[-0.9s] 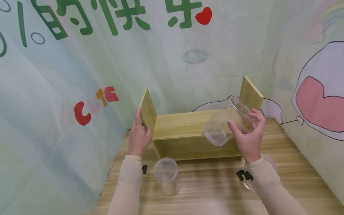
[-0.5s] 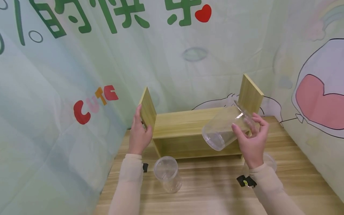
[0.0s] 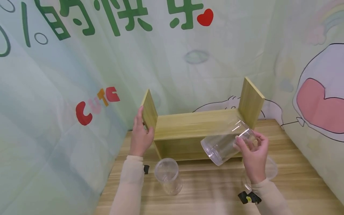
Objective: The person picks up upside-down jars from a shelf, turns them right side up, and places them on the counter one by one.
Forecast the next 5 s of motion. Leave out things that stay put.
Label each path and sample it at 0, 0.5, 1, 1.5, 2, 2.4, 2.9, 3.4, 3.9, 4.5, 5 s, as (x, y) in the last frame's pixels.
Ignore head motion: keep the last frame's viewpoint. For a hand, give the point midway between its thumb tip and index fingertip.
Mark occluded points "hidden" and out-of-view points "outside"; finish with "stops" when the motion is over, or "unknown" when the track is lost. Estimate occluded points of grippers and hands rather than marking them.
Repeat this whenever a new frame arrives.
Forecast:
clear plastic jar with lid: (226, 142) (227, 153) (227, 155) (225, 156) (222, 160) (219, 163) (216, 165) (216, 167) (214, 171) (210, 173) (206, 177)
left hand: (141, 117) (141, 117) (141, 117) (141, 118) (151, 133) (176, 151) (199, 172) (203, 178) (202, 177) (201, 174) (203, 176)
right hand: (237, 135) (238, 145) (238, 149) (237, 152) (232, 154) (228, 157) (228, 158) (227, 159) (224, 164) (222, 162) (224, 149)

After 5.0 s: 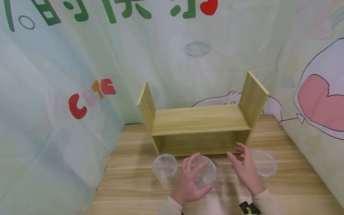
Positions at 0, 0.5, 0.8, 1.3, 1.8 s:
right hand: (225, 146) (241, 127) (250, 118) (257, 100) (256, 96)

